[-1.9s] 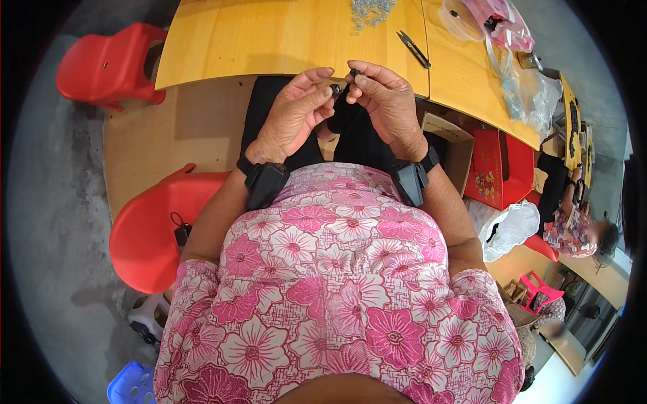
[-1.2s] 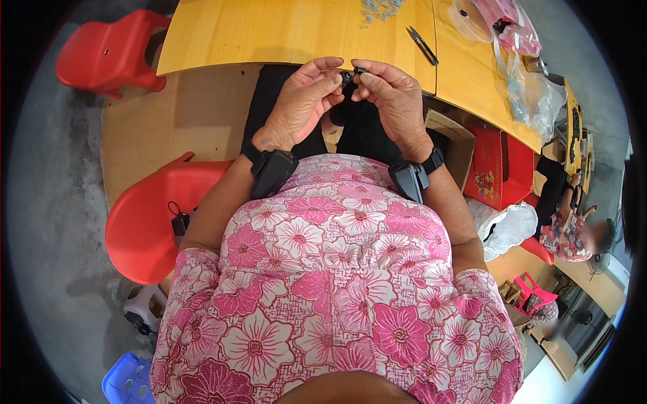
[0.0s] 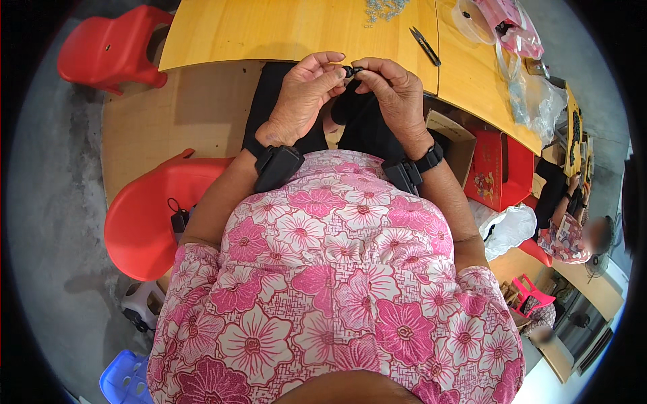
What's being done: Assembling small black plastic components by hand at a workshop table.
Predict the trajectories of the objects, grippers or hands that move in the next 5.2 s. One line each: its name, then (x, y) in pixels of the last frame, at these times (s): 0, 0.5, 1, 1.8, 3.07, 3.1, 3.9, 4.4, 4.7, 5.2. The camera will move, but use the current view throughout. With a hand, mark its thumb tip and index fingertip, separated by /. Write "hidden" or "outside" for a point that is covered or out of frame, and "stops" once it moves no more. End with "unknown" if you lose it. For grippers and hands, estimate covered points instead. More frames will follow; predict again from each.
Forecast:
small round black plastic cap: (348, 72) (347, 72) (347, 70) (344, 72) (339, 76) (339, 76) (344, 87) (340, 84) (342, 83) (348, 77)
left hand: (338, 72)/(341, 59) (337, 71)/(340, 61) (339, 70)/(341, 62) (337, 74)/(339, 64) (337, 80)/(340, 66) (337, 80)/(340, 66) (339, 90)/(343, 66) (352, 92)/(350, 66) (352, 89)/(356, 72) (356, 87)/(358, 68)
right hand: (362, 75)/(356, 67) (358, 75)/(356, 67) (355, 73)/(356, 66) (356, 68)/(353, 73) (359, 68)/(337, 80) (359, 68)/(338, 79) (358, 76)/(330, 78) (346, 83)/(335, 85) (345, 86)/(335, 83) (354, 75)/(341, 79)

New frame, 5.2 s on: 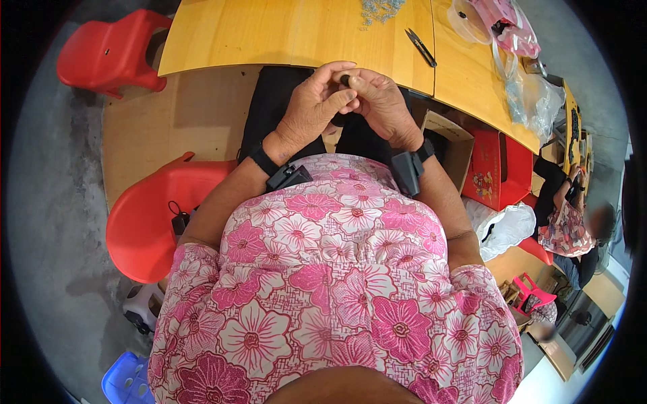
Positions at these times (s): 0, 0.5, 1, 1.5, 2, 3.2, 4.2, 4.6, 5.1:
left hand: (353, 91)/(355, 71) (348, 85)/(354, 77) (345, 89)/(351, 76) (341, 83)/(349, 75) (346, 80)/(350, 73) (338, 73)/(351, 77) (350, 79)/(355, 77) (356, 85)/(357, 74) (355, 80)/(356, 69)
right hand: (351, 79)/(338, 82) (370, 74)/(349, 85) (340, 87)/(334, 94) (336, 85)/(329, 92) (364, 71)/(351, 86) (344, 86)/(345, 76) (347, 84)/(346, 75) (350, 83)/(345, 80) (357, 75)/(345, 77)

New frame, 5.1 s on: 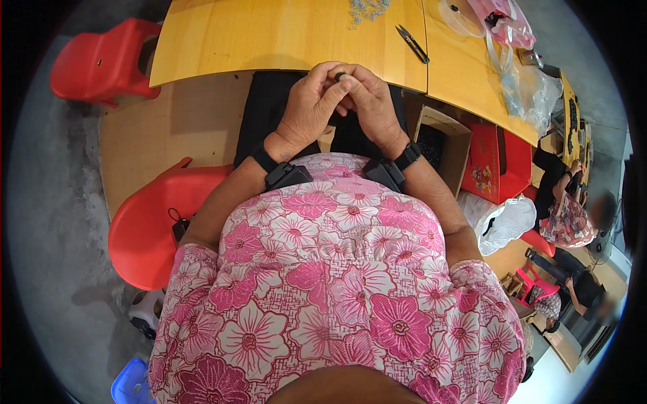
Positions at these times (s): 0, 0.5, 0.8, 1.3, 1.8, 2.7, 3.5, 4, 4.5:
left hand: (345, 83)/(346, 70) (333, 83)/(335, 71) (334, 81)/(333, 74) (329, 79)/(331, 80) (324, 77)/(328, 80) (321, 77)/(326, 80) stops

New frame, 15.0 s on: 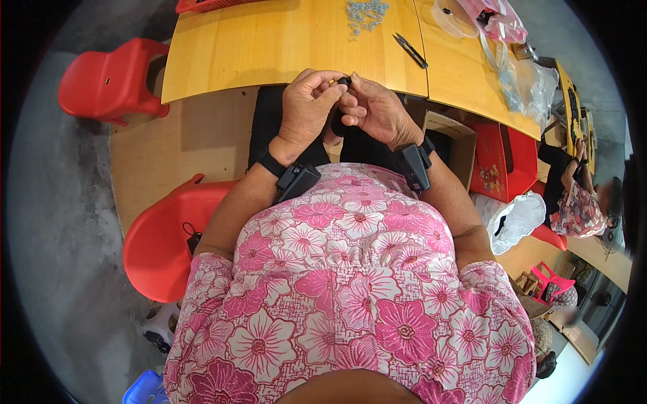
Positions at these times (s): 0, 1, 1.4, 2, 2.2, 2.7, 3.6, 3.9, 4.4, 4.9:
small round black plastic cap: (345, 82) (336, 82) (338, 82) (337, 85) stops
left hand: (340, 88)/(341, 78) (336, 88)/(336, 79) (336, 89)/(335, 78) (340, 92)/(341, 74) (337, 91)/(343, 76) (327, 85)/(340, 81) (332, 99)/(335, 89) (334, 97)/(334, 92) (335, 95)/(331, 88) (334, 94)/(333, 86)
right hand: (357, 73)/(342, 90) (351, 76)/(335, 89) (350, 77)/(339, 90) (344, 87)/(336, 92) (338, 90)/(333, 84) (339, 91)/(331, 85) (344, 84)/(332, 96) (342, 82)/(331, 100) (345, 79)/(338, 101) (347, 80)/(336, 96)

